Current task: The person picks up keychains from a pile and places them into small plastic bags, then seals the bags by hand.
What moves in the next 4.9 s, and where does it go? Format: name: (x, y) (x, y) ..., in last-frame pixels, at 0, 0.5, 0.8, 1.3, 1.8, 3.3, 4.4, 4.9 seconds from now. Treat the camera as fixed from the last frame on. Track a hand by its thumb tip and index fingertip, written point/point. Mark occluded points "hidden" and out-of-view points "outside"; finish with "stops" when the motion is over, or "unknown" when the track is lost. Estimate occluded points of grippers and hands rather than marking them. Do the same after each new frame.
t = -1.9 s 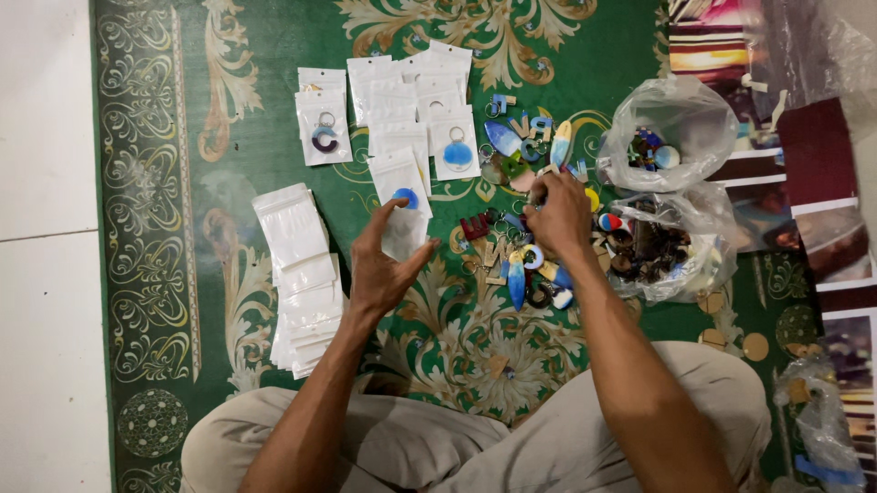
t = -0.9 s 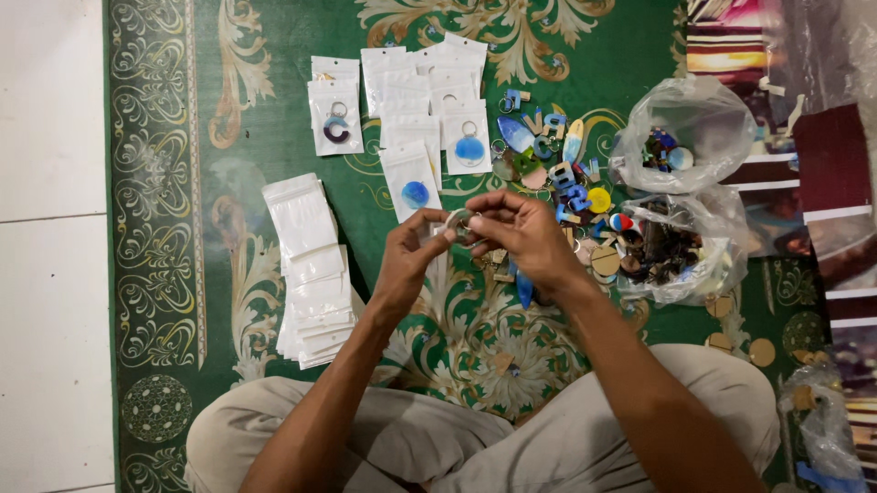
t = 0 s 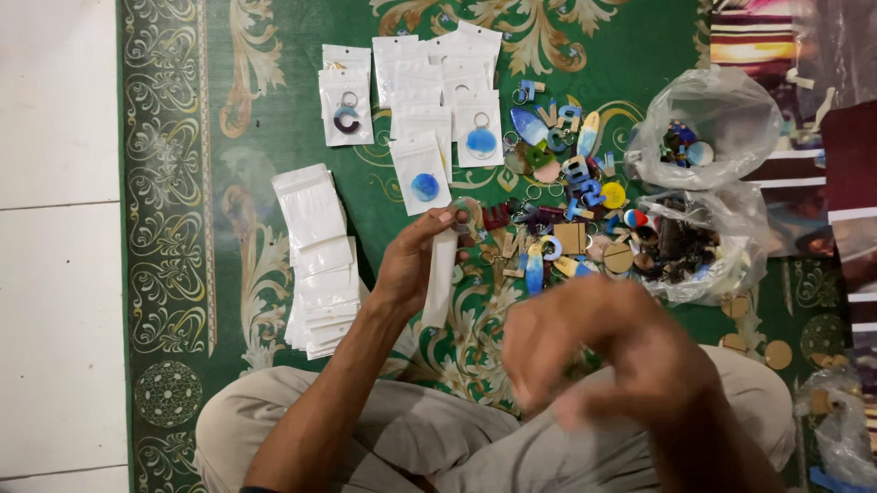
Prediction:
brown and white letter C keychain: (469, 216) (470, 217) (479, 227) (478, 222) (480, 217) (486, 231) (476, 230) (477, 223)
small white zip bag: (440, 277) (443, 262) (430, 242) (432, 234) (425, 247) (420, 291) (432, 286) (433, 289)
left hand: (451, 218)/(452, 223) (465, 229)/(469, 204) (458, 227)/(474, 211) (460, 230)/(463, 205) (461, 228)/(461, 213) (480, 245)/(472, 238) (462, 234)/(481, 245) (472, 239)/(485, 231)
right hand: (559, 397)/(539, 396) (503, 216)/(486, 189) (496, 221)/(483, 203) (491, 225)/(483, 194) (495, 218)/(490, 187) (524, 188)/(529, 154) (482, 217)/(478, 211) (481, 217)/(477, 204)

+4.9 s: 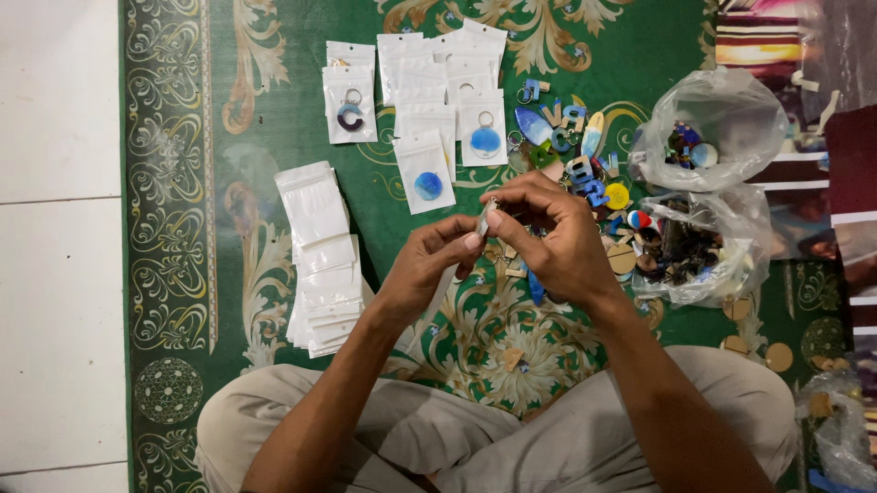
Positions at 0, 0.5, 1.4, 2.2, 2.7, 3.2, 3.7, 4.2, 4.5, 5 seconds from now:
brown and white letter C keychain: (484, 222) (474, 220) (464, 243) (468, 218) (475, 221) (469, 230) (479, 241) (495, 198) (480, 213) (456, 237)
small white zip bag: (438, 288) (440, 245) (429, 245) (438, 267) (441, 246) (439, 257) (428, 266) (451, 199) (442, 208) (432, 232)
left hand: (478, 238)/(491, 231) (486, 242)/(477, 208) (462, 227)/(468, 211) (461, 216)/(468, 237) (491, 250)/(473, 218) (500, 262)/(472, 187) (508, 285)/(490, 197) (453, 237)/(446, 194) (471, 244)/(467, 197) (480, 282)/(470, 186)
right hand: (488, 216)/(484, 203) (496, 214)/(482, 198) (477, 236)/(474, 217) (512, 200)/(509, 170) (494, 218)/(482, 215) (482, 227)/(477, 224) (474, 254)/(472, 242) (511, 195)/(518, 178) (497, 208)/(498, 197) (465, 225)/(483, 237)

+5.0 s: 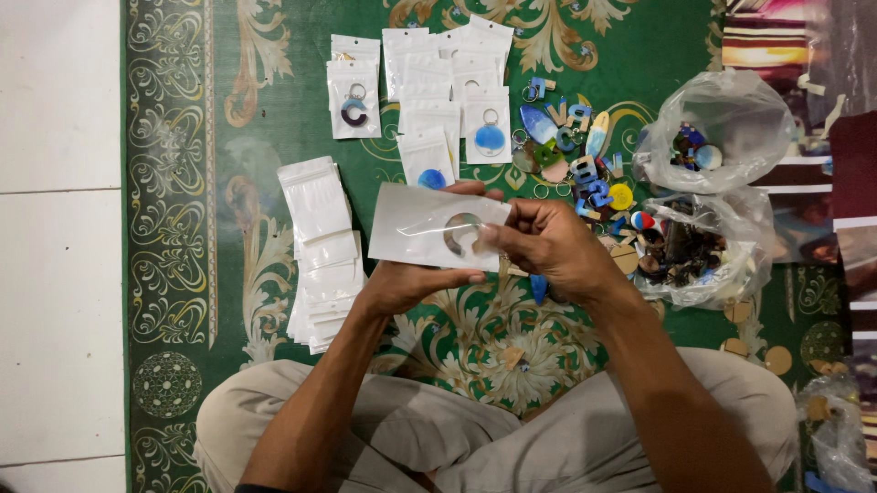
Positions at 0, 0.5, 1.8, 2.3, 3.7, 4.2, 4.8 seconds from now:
brown and white letter C keychain: (463, 234) (456, 244) (454, 245) (464, 237) (428, 234) (454, 227) (445, 223)
small white zip bag: (438, 229) (450, 239) (436, 241) (427, 240) (433, 230) (463, 223) (461, 223)
left hand: (486, 281)/(477, 183) (509, 294)/(496, 192) (501, 289)/(490, 189) (501, 278)/(473, 205) (494, 288)/(486, 198) (471, 238)/(459, 230) (475, 233)/(462, 225)
right hand: (472, 223)/(490, 235) (465, 242)/(478, 227) (467, 244)/(494, 273) (477, 238)/(477, 231) (466, 245)/(451, 226) (487, 233)/(481, 221) (489, 226)/(488, 220)

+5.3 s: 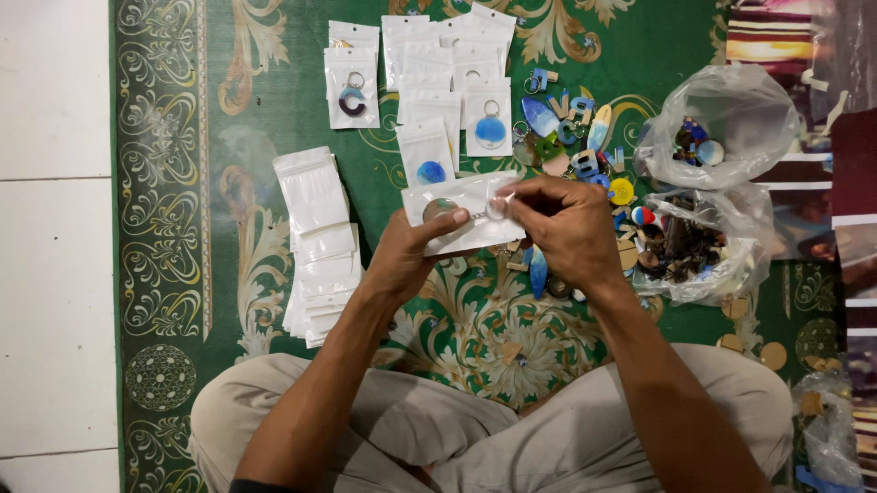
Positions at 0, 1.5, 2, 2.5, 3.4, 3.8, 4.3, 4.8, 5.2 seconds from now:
brown and white letter C keychain: (445, 216) (448, 231) (465, 270) (483, 274) (458, 262) (453, 254) (406, 194) (354, 145) (354, 145)
small white zip bag: (463, 214) (463, 220) (472, 254) (485, 258) (457, 245) (454, 236) (406, 179) (352, 134) (352, 134)
small white zip bag: (311, 189) (311, 189) (311, 189) (311, 189) (311, 189) (311, 189) (311, 189) (302, 183) (278, 172)
left hand: (475, 213)/(460, 214) (457, 211)/(460, 204) (472, 219)/(469, 228) (480, 223)/(471, 238) (456, 210)/(457, 216) (437, 187)/(442, 229) (308, 173)/(272, 169) (306, 189)/(279, 192) (280, 181)/(274, 186)
right hand: (499, 201)/(499, 191) (494, 209)/(498, 209) (484, 229)/(487, 231) (482, 227)/(487, 228) (473, 208)/(486, 223) (469, 202)/(480, 218) (420, 186)/(430, 193) (368, 134)/(375, 109) (404, 178)/(413, 172)

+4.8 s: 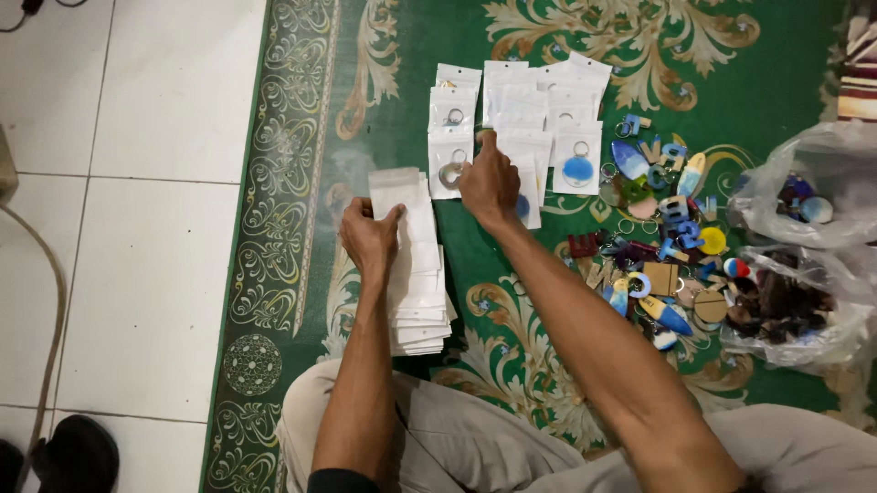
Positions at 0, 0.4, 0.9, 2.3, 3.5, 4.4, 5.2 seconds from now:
small white zip bag: (400, 205) (385, 195) (570, 249) (562, 300) (566, 274) (560, 267) (575, 236)
left hand: (404, 211)/(379, 212) (385, 202)/(377, 206) (537, 268)/(560, 215) (580, 287)/(577, 289) (567, 277)/(563, 286) (556, 274)/(552, 287) (563, 271)/(564, 270)
right hand: (467, 167)/(477, 144) (499, 210)/(508, 204) (618, 255)/(588, 255) (597, 294)/(605, 304) (575, 283)/(577, 283) (574, 287)/(573, 284) (575, 277)/(571, 274)

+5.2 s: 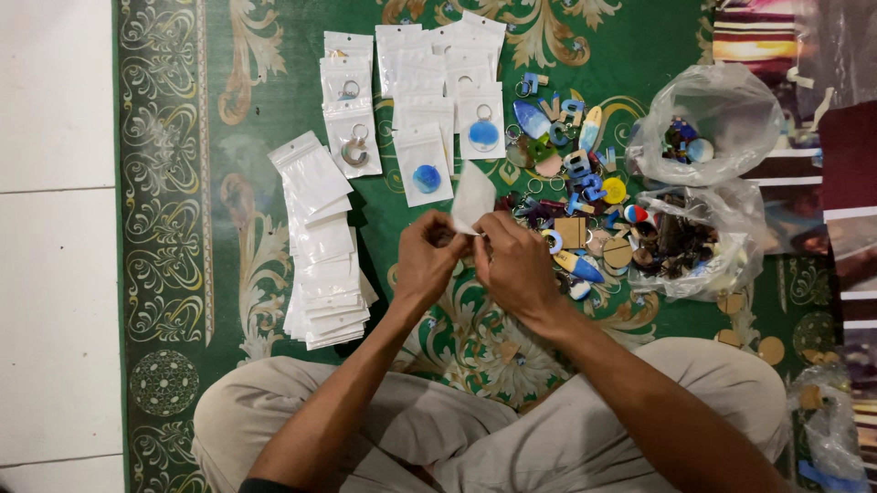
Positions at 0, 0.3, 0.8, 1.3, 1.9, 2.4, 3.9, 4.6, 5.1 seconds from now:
small white zip bag: (471, 199) (463, 203) (463, 199) (465, 197) (463, 212) (468, 245) (465, 234) (463, 219) (464, 233)
left hand: (465, 235)/(466, 234) (455, 231)/(462, 245) (451, 228)/(455, 237) (445, 228)/(446, 240) (456, 230)/(440, 197) (479, 272)/(476, 211) (475, 241)/(463, 227) (460, 250)/(454, 205) (486, 256)/(469, 192)
right hand: (477, 240)/(473, 237) (470, 241)/(468, 240) (468, 236)/(468, 237) (469, 234)/(469, 236) (479, 229)/(465, 215) (463, 239)/(479, 235) (453, 260)/(446, 273) (481, 214)/(452, 234) (460, 226)/(459, 259)

